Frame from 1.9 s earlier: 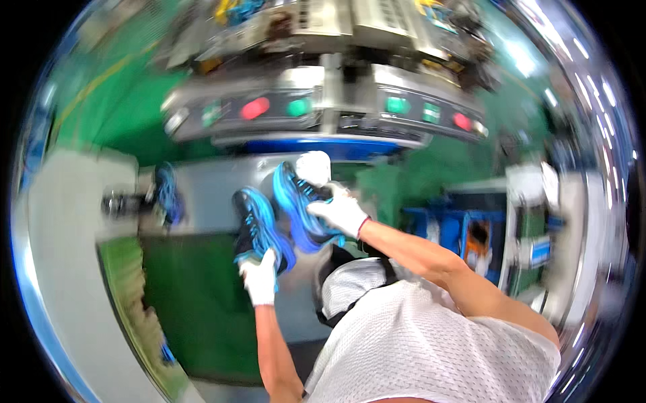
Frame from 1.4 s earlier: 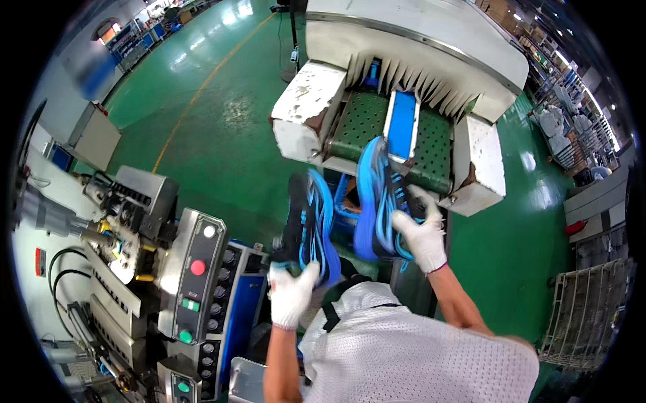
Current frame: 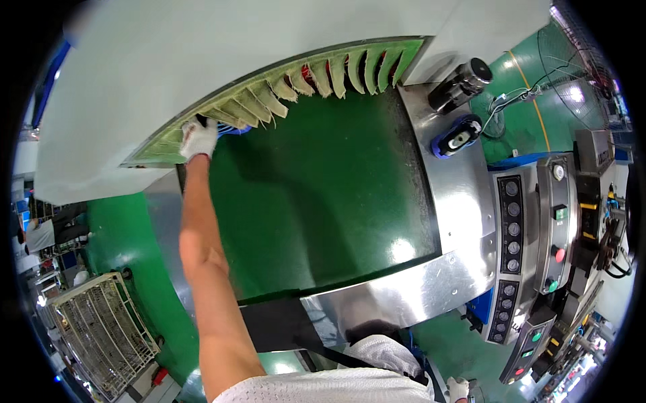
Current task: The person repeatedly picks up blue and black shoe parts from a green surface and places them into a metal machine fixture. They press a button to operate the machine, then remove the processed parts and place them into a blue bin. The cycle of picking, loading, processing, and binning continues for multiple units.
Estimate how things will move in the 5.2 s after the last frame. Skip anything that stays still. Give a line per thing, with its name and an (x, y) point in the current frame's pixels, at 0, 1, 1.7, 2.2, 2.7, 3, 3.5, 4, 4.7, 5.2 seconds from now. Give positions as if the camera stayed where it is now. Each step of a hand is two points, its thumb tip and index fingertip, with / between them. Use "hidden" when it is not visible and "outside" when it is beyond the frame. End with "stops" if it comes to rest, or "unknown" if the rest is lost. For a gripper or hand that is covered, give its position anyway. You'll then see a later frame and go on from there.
blue and black sneaker: (228, 126) (532, 391) (508, 396) (548, 378) (561, 311) (567, 315) hidden hidden (575, 328) (575, 328)
blue and black sneaker: (576, 327) (576, 327) (558, 304) (567, 343) (484, 294) (463, 257) (464, 270) stops
blue and black sneaker: hidden hidden hidden hidden hidden hidden hidden hidden (508, 325) (568, 358)
left hand: (206, 121)/(189, 119) (547, 366)/(567, 359) (554, 303)/(558, 292) (561, 340)/(559, 329) (461, 314)/(451, 284) (451, 278)/(443, 252) (241, 121)/(225, 115) (192, 122)/(185, 123) (480, 326)/(498, 318) (593, 252)/(606, 235)
right hand: (450, 375)/(457, 373) (511, 384)/(511, 371) (482, 402)/(480, 396) (534, 378)/(532, 374) (560, 297)/(556, 307) (557, 303)/(566, 308) (497, 336)/(520, 330) (479, 370)/(492, 366) (452, 315)/(465, 286) (528, 366)/(535, 345)

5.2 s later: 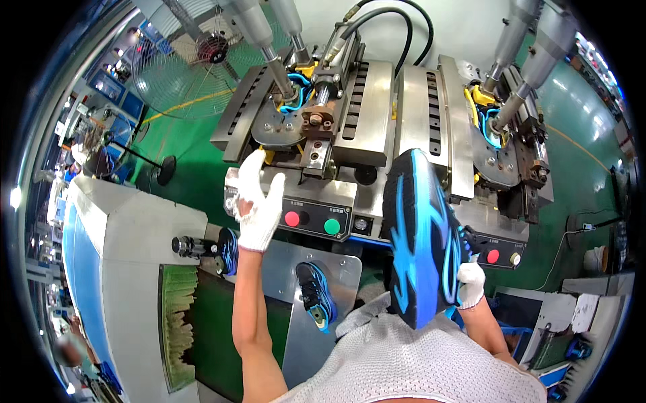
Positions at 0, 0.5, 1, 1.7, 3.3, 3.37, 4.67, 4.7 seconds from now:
blue and black sneaker: (424, 237) (413, 211) (391, 187) (409, 195) (201, 211) (201, 211) hidden hidden
blue and black sneaker: (296, 93) (296, 93) (296, 93) (304, 109) (284, 298) stops
left hand: (277, 179)/(259, 156) (284, 161)/(271, 142) (301, 134)/(287, 117) (308, 109)/(286, 105) (284, 305)/(278, 294) (264, 310)/(262, 299) (379, 359)/(376, 358) (380, 361)/(377, 359)
right hand: (453, 271)/(440, 242) (453, 250)/(447, 247) (428, 236)/(428, 233) (435, 247)/(437, 236) (333, 249)/(326, 226) (298, 275)/(293, 264) (480, 335)/(469, 356) (480, 335)/(469, 356)

